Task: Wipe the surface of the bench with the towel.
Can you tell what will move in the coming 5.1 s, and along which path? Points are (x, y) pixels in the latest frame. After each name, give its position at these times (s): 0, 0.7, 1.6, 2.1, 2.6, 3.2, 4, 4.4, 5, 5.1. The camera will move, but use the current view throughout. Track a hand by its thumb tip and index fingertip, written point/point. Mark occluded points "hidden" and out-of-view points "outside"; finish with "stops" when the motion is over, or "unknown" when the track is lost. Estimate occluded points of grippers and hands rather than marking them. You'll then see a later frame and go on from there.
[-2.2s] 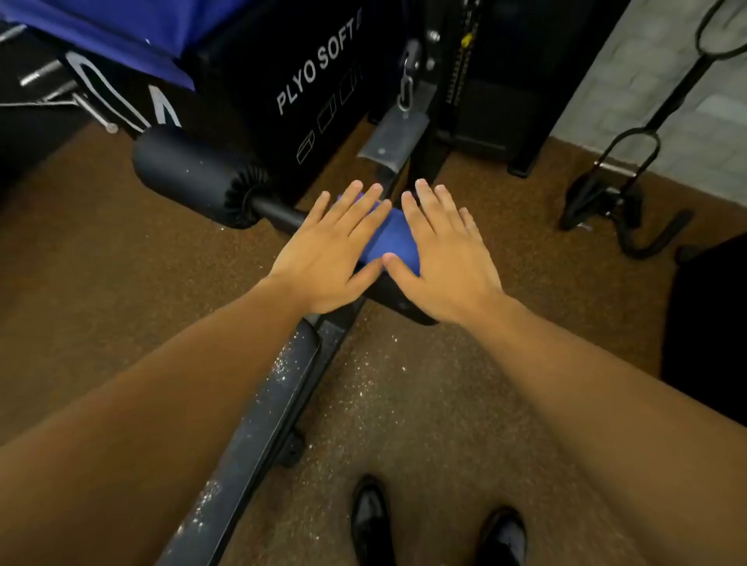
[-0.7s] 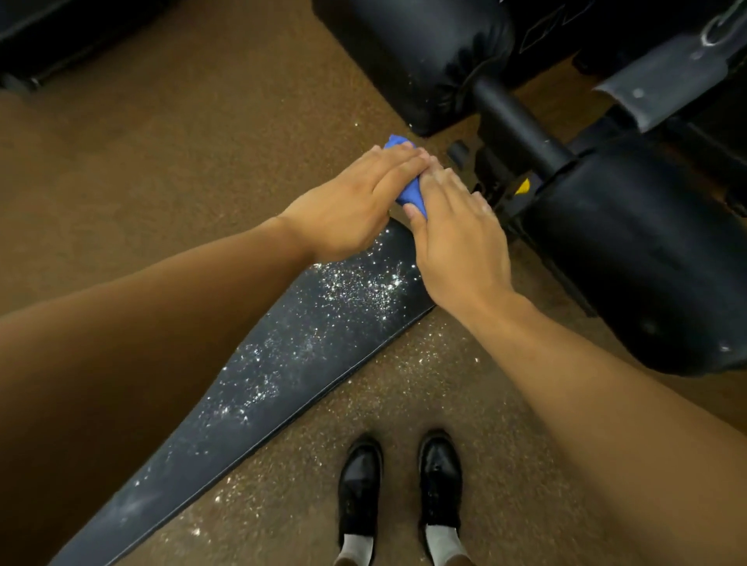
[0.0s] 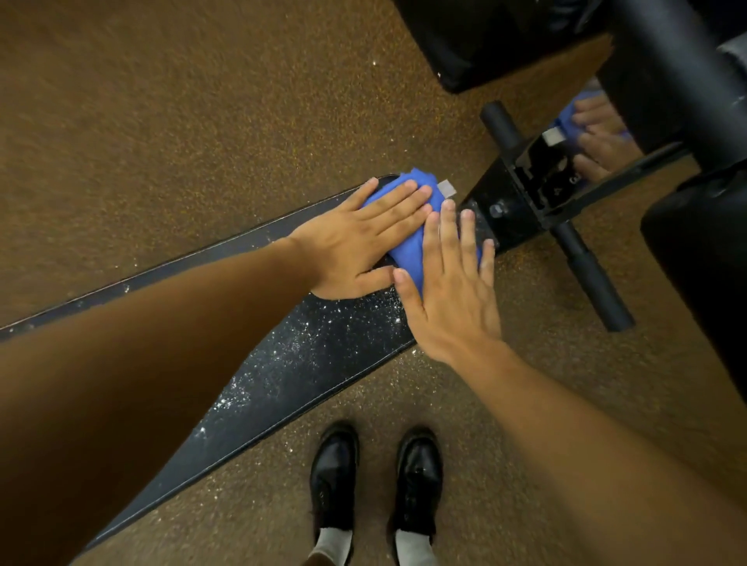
blue towel: (414, 233) (411, 243) (423, 241) (430, 239) (416, 228) (416, 240) (408, 223) (420, 244) (403, 251) (404, 250)
left hand: (402, 269)/(424, 208) (336, 286)/(288, 243) (312, 304)/(265, 266) stops
right hand: (399, 267)/(437, 216) (404, 252)/(400, 195) (405, 271)/(401, 216) (409, 273)/(406, 217) (393, 261)/(391, 205) (393, 275)/(388, 219) (402, 241)/(400, 181) (417, 279)/(416, 218) (368, 258)/(371, 201) (361, 250)/(363, 196)

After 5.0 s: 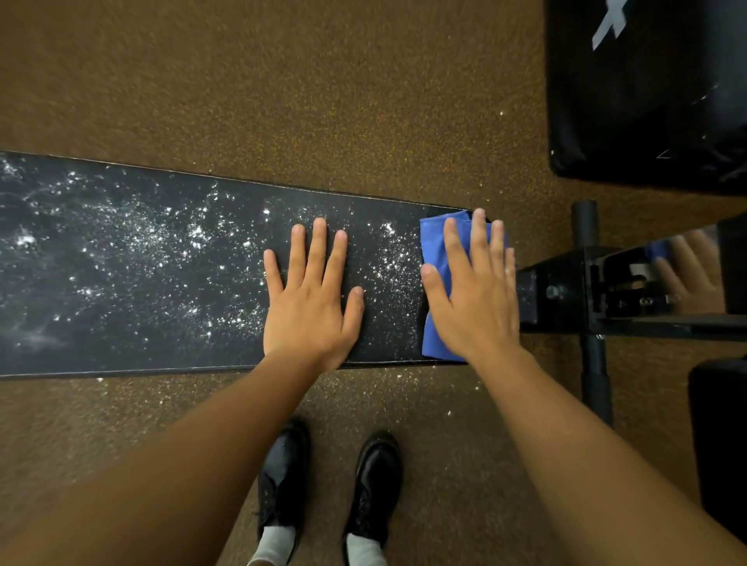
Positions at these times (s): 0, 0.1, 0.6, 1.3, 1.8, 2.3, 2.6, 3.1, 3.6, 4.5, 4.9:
blue towel: (458, 280) (458, 279) (462, 267) (449, 289) (437, 295) (432, 294) (456, 250) (438, 250) (437, 239) (447, 243) (410, 247)
right hand: (425, 269)/(452, 224) (423, 259)/(448, 216) (440, 241)/(467, 204) (428, 286)/(443, 240) (421, 299)/(428, 249) (416, 299)/(420, 247) (441, 235)/(458, 192) (417, 238)/(439, 192) (419, 229)/(438, 184) (424, 238)/(449, 192) (373, 240)/(418, 181)

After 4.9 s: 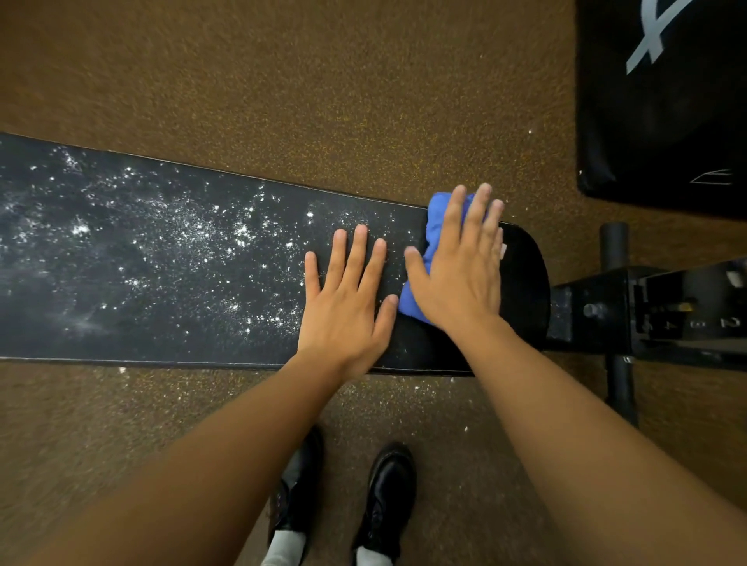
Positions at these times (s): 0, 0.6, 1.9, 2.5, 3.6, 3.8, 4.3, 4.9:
blue towel: (449, 257) (438, 254) (377, 299) (383, 305) (373, 319) (423, 251) (441, 271) (424, 249)
left hand: (391, 293)/(376, 239) (298, 271)/(272, 220) stops
right hand: (413, 248)/(462, 192) (422, 254)/(444, 204) (366, 315)/(373, 257) (378, 315)/(390, 259) (369, 335)/(378, 277) (408, 248)/(441, 207) (426, 275)/(457, 229) (410, 248)/(441, 205)

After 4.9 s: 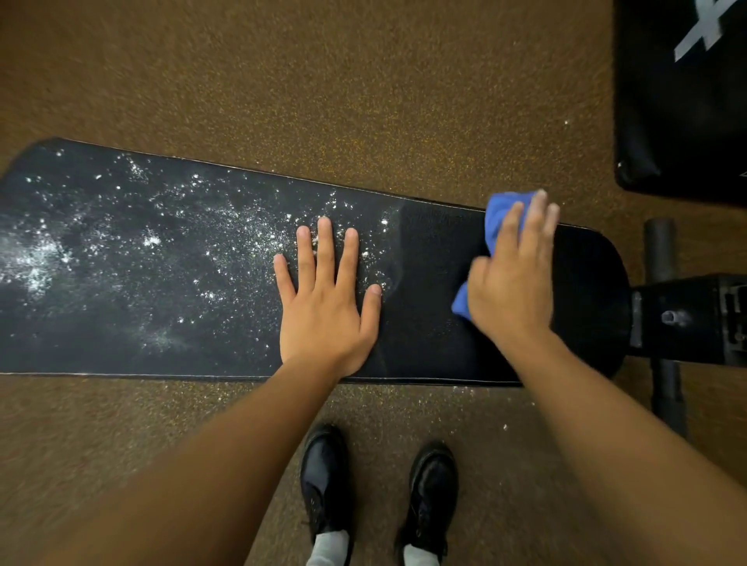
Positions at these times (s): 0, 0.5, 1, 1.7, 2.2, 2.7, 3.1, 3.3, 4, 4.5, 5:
blue towel: (504, 257) (518, 279) (484, 309) (497, 260) (491, 286) (425, 303) (429, 257) (397, 266) (386, 324) (356, 310) (346, 299)
left hand: (373, 282)/(345, 228) (374, 282)/(346, 229) (374, 282)/(346, 229) (373, 281)/(345, 229) (373, 281)/(345, 229) (372, 284)/(347, 230) (297, 272)/(280, 217) stops
right hand: (492, 257)/(521, 211) (505, 282)/(531, 231) (480, 320)/(487, 263) (488, 266)/(511, 214) (488, 297)/(490, 241) (421, 318)/(425, 258) (419, 257)/(448, 208) (380, 272)/(402, 220) (381, 343)/(385, 281) (348, 329)/(354, 269) (332, 320)/(344, 258)

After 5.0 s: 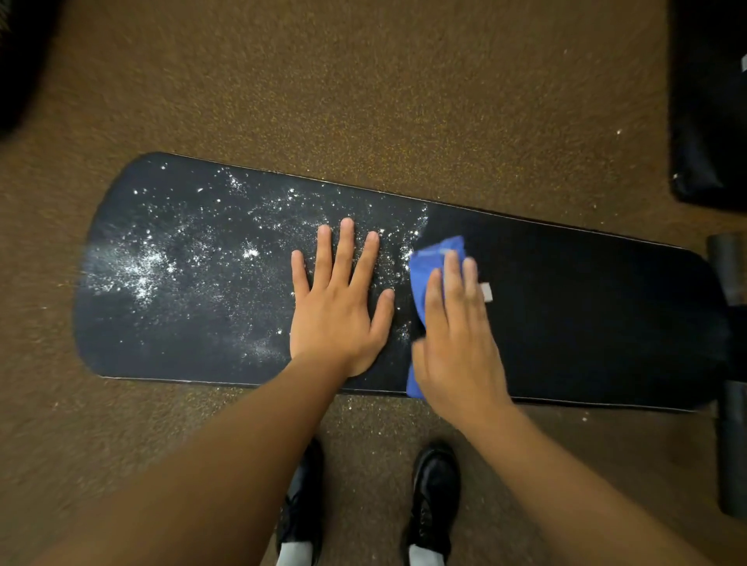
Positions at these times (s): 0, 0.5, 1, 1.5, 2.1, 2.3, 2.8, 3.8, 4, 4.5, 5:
blue towel: (441, 315) (440, 286) (450, 253) (440, 259) (425, 337) (478, 301) (489, 305) (491, 298) (457, 271) (447, 262) (444, 244)
left hand: (386, 289)/(368, 233) (386, 290)/(368, 232) (386, 287)/(368, 231) (386, 287)/(368, 232) (385, 288)/(367, 232) (386, 288)/(368, 232) (385, 287)/(367, 231) (385, 287)/(367, 230) (385, 287)/(367, 231) (384, 288)/(368, 231) (329, 269)/(312, 214)
right hand: (428, 336)/(437, 274) (425, 299)/(441, 242) (433, 261)/(451, 207) (423, 268)/(444, 215) (408, 358)/(419, 293) (469, 309)/(490, 257) (482, 318)/(502, 263) (482, 293)/(498, 257) (438, 266)/(458, 229) (428, 255)/(451, 217) (429, 230)/(454, 195)

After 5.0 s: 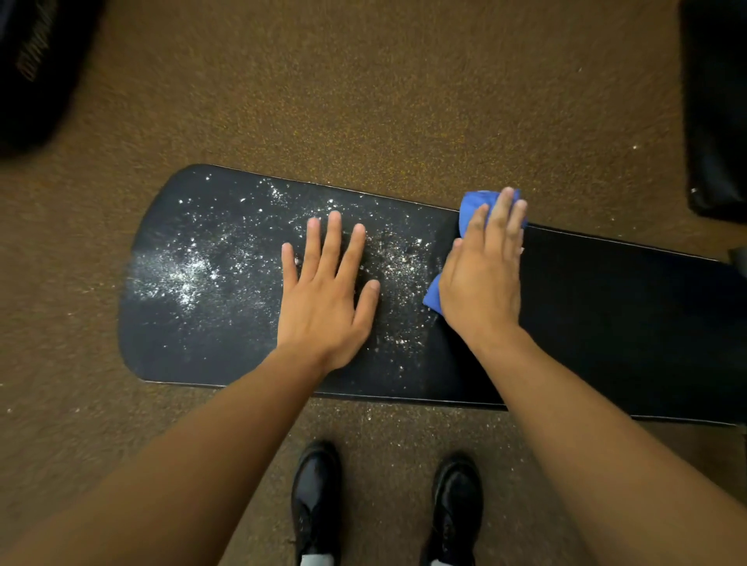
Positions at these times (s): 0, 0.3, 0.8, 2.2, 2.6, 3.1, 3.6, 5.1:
blue towel: (481, 254) (456, 257) (463, 263) (418, 319) (381, 327) (374, 312) (382, 275) (426, 242)
left hand: (370, 277)/(354, 223) (347, 277)/(328, 223) (339, 282)/(321, 226) stops
right hand: (466, 241)/(491, 207) (440, 246)/(462, 211) (443, 253)/(471, 220) (410, 321)/(422, 276) (370, 337)/(377, 287) (361, 321)/(370, 271) (368, 284)/(379, 237) (408, 241)/(432, 204)

